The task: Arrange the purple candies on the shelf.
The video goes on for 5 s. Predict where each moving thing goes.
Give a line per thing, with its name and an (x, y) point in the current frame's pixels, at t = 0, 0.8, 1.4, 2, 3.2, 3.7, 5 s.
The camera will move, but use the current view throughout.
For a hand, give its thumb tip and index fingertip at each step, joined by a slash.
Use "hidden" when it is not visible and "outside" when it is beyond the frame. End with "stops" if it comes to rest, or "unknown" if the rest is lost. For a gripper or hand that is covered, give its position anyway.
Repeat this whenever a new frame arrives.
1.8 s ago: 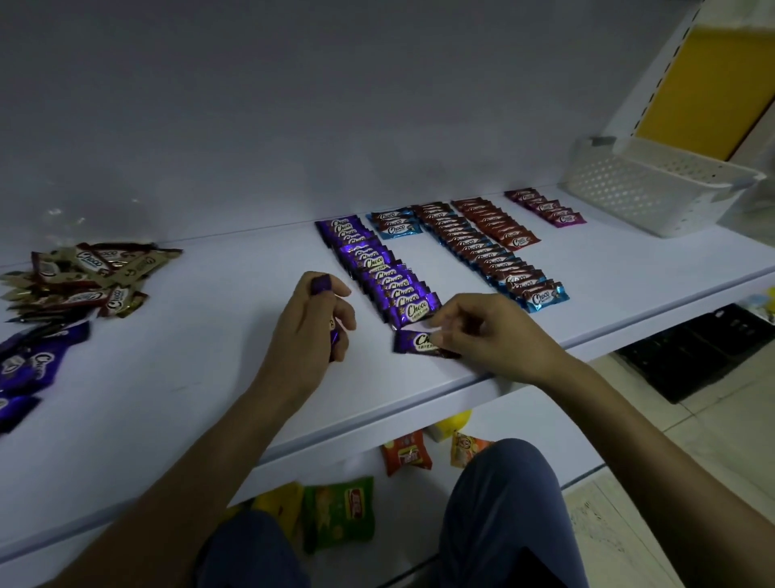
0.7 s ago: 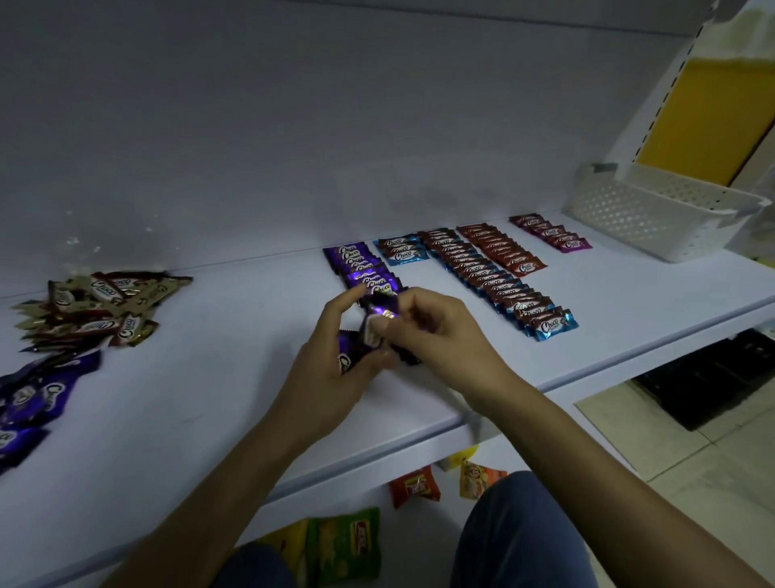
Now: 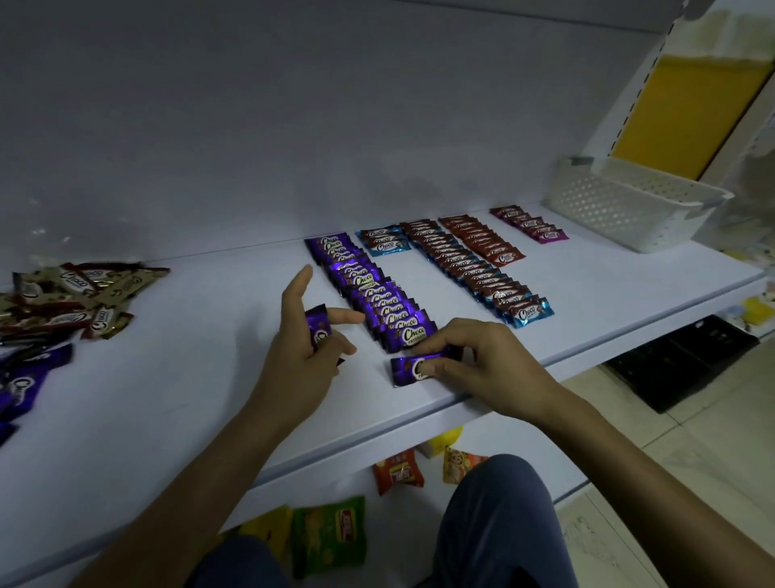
purple Choco candy: (420, 367) (426, 355) (419, 346) (424, 346) (424, 346) (424, 346) hidden
purple Choco candy: (321, 332) (331, 327) (329, 318) (320, 320) (417, 371) (432, 351) hidden
bunch of purple Choco candies: (19, 386) (19, 386) (19, 386) (19, 386) (19, 386) (19, 386) outside
left hand: (335, 329)/(321, 267) (332, 335)/(352, 334) (346, 314)/(353, 335) (312, 293)/(342, 261) (334, 317)/(340, 308) (335, 321)/(342, 311) (33, 458)/outside
right hand: (420, 366)/(407, 348) (432, 353)/(437, 333) (425, 342)/(427, 318) (325, 335)/(330, 337) (421, 369)/(416, 344) (435, 352)/(428, 321) (13, 419)/outside

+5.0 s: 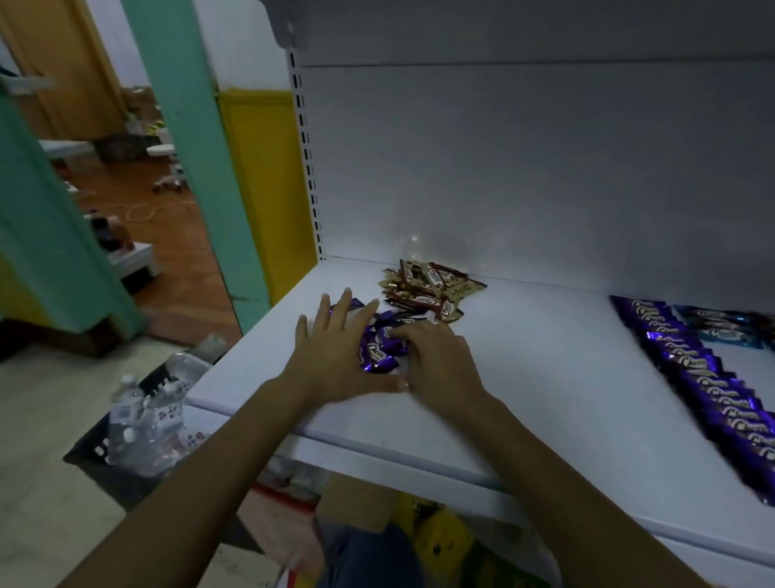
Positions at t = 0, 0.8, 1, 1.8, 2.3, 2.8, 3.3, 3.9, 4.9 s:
bunch of purple Choco candies: (379, 344) (380, 342) (382, 338) (398, 332) (395, 330) (383, 297) (392, 291) (573, 347) (565, 353)
purple Choco candy: hidden hidden hidden hidden hidden hidden hidden (602, 407) (620, 420)
left hand: (412, 387)/(376, 298) (398, 373)/(385, 306) (401, 379)/(378, 303) (415, 356)/(402, 321) (414, 344)/(407, 317) (397, 304)/(398, 290) (409, 300)/(410, 279) (590, 356)/(604, 343) (591, 360)/(602, 347)
right hand: (397, 354)/(388, 326) (399, 343)/(390, 324) (422, 338)/(399, 325) (423, 338)/(410, 302) (427, 328)/(409, 303) (431, 322)/(419, 300) (432, 276)/(416, 288) (622, 395)/(616, 388) (630, 407)/(615, 387)

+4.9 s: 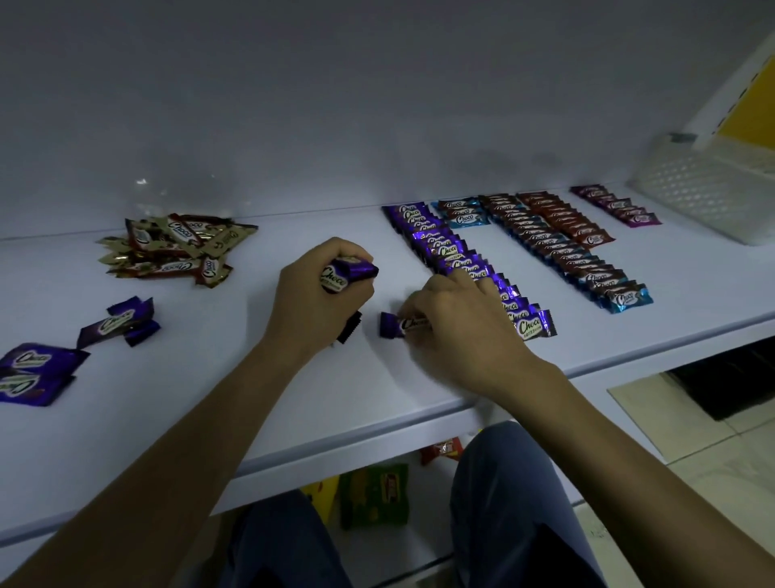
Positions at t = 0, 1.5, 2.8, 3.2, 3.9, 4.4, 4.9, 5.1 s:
bunch of purple Choco candies: (343, 279) (438, 301) (287, 259) (289, 259) (288, 258) (288, 258) (289, 259) (275, 250)
purple Choco candy: (402, 325) (549, 319) (342, 238) (345, 244) (349, 250) (354, 216) (356, 208) (351, 203)
left hand: (366, 278)/(370, 262) (470, 308)/(472, 283) (309, 237)/(299, 225) (312, 239)/(300, 225) (311, 239)/(299, 224) (314, 238)/(300, 224) (310, 241)/(300, 226) (294, 224)/(291, 218)
right hand: (406, 310)/(393, 296) (497, 306)/(496, 282) (356, 230)/(349, 220) (366, 247)/(357, 245) (365, 246)/(360, 243) (325, 237)/(348, 227) (338, 222)/(358, 212) (335, 211)/(332, 224)

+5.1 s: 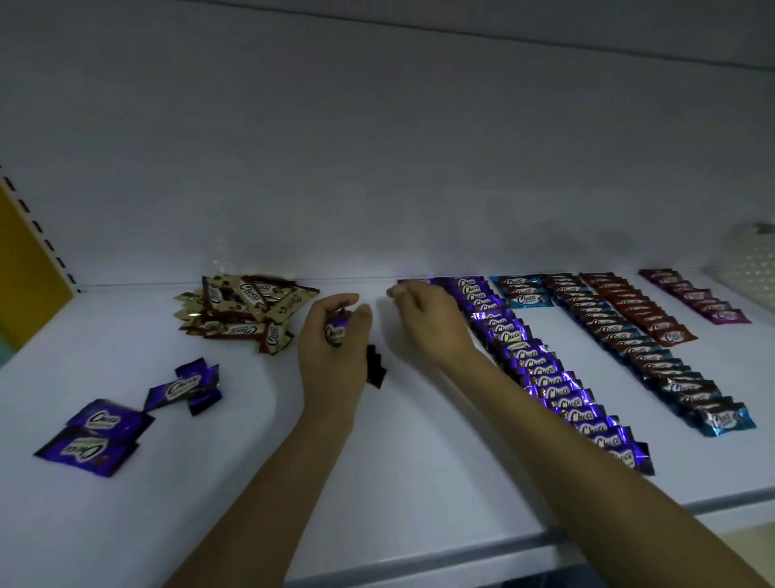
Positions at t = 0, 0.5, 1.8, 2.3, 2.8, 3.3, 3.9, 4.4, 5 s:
bunch of purple Choco candies: (340, 330) (353, 341) (348, 326) (352, 325) (360, 331) (345, 330) stops
purple Choco candy: hidden hidden (407, 342) (417, 289) stops
purple Choco candy: hidden hidden (354, 305) (363, 305) (383, 309) (417, 352) (423, 350) (426, 360) (419, 295)
left hand: (362, 305)/(360, 299) (337, 289)/(378, 304) (372, 306)/(359, 303) (378, 307)/(364, 303) (401, 322)/(376, 299) (376, 314)/(358, 301) stops
right hand: (399, 289)/(393, 298) (380, 321)/(369, 319) (413, 333)/(409, 325) (432, 282)/(424, 278) (385, 298)/(386, 310) (453, 351)/(429, 346) (411, 347)/(430, 352) (427, 354)/(415, 345) (423, 284)/(421, 278)

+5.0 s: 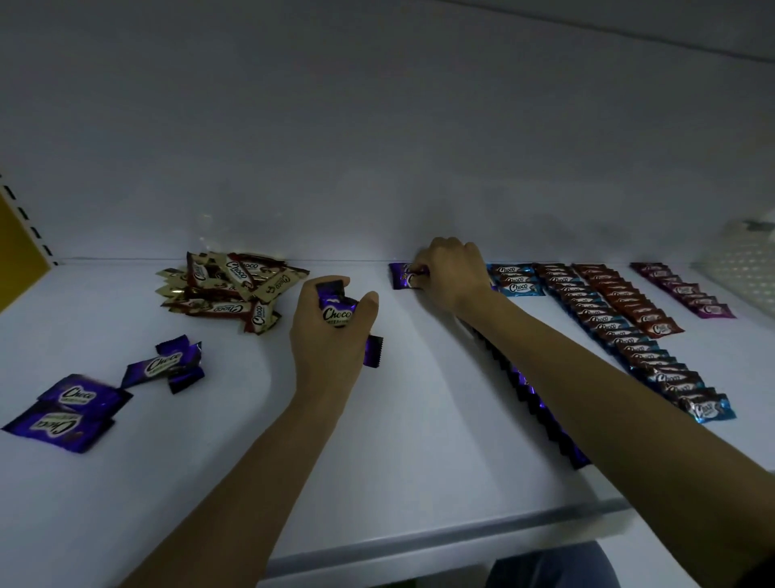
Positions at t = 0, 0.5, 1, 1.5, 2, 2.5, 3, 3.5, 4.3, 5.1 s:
bunch of purple Choco candies: (338, 312) (349, 313) (376, 323) (350, 313) (348, 313) (351, 313) (348, 312) (346, 311) (319, 299) (364, 320)
purple Choco candy: hidden hidden (398, 318) (419, 313) (418, 322) (411, 288) (414, 286) (417, 284) stops
purple Choco candy: hidden hidden hidden hidden hidden hidden hidden hidden (366, 334) (435, 314)
left hand: (371, 292)/(350, 280) (389, 305)/(352, 273) (412, 326)/(386, 275) (384, 304)/(368, 285) (383, 301)/(362, 285) (384, 306)/(364, 285) (382, 301)/(362, 282) (377, 298)/(359, 282) (343, 275)/(332, 278) (388, 315)/(379, 289)
right hand: (415, 269)/(414, 262) (411, 258)/(415, 274) (409, 309)/(403, 313) (436, 311)/(431, 310) (414, 320)/(415, 314) (420, 280)/(414, 277) (421, 278)/(414, 273) (427, 278)/(423, 263) (378, 333)/(377, 326) (453, 300)/(458, 302)

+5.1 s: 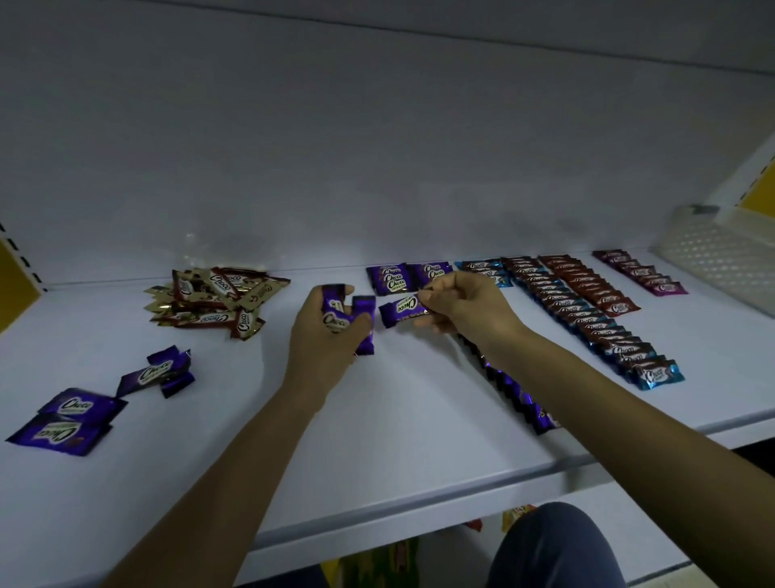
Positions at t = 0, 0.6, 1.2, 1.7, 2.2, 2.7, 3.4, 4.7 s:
purple Choco candy: (406, 307) (402, 343) (399, 348) (402, 357) (414, 316) (390, 343) (392, 292) (396, 293)
purple Choco candy: (363, 325) (350, 324) (350, 323) (353, 323) (352, 322) (353, 321) (355, 318) (417, 341)
left hand: (364, 312)/(353, 288) (347, 301)/(341, 283) (348, 302)/(340, 283) (350, 303)/(343, 284) (350, 304)/(341, 285) (351, 300)/(338, 284) (354, 302)/(336, 283) (385, 305)/(360, 300)
right hand: (421, 293)/(424, 294) (420, 341)/(394, 329) (399, 353)/(404, 343) (412, 354)/(408, 344) (411, 301)/(397, 301) (398, 336)/(395, 321) (405, 286)/(401, 275) (425, 320)/(421, 315)

